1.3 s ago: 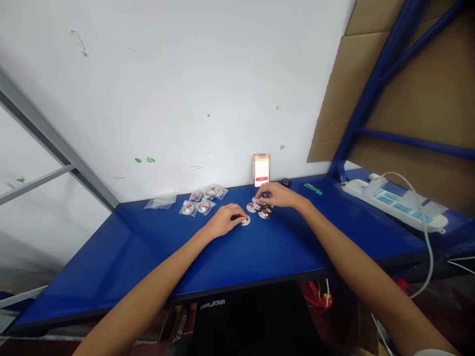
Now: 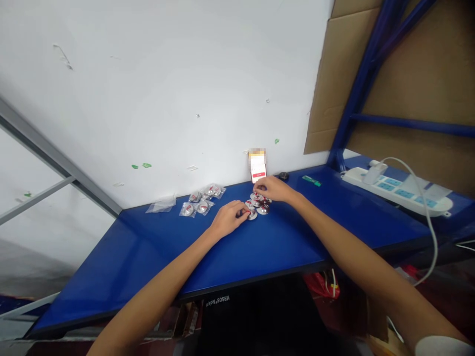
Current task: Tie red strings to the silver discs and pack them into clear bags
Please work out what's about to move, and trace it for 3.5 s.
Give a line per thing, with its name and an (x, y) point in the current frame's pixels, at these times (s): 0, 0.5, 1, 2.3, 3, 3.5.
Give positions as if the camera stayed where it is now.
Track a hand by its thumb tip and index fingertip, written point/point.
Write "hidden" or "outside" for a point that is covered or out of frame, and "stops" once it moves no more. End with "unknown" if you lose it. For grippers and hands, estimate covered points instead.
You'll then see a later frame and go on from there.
small clear plastic bag: (204, 207) (204, 207) (204, 206) (229, 194) (225, 196) (211, 204)
silver disc with red string: (203, 208) (203, 208) (204, 207) (224, 195) (235, 203) (243, 195)
left hand: (249, 213)/(249, 214) (245, 210)/(247, 207) (203, 197)/(206, 197) (225, 189)/(229, 189) (215, 186)/(220, 185) (215, 192)/(219, 186)
right hand: (256, 191)/(255, 194) (255, 190)/(254, 193) (256, 189)/(256, 191) (229, 207)/(224, 203) (228, 206)/(224, 207) (240, 187)/(233, 195)

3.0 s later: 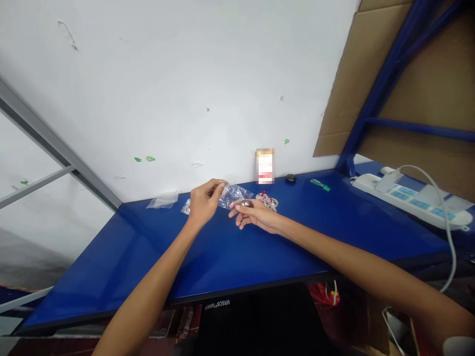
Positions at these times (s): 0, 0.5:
small clear plastic bag: (234, 196) (217, 203)
silver disc with red string: (243, 204) (252, 196)
right hand: (236, 206)/(230, 207) (248, 187)/(240, 195)

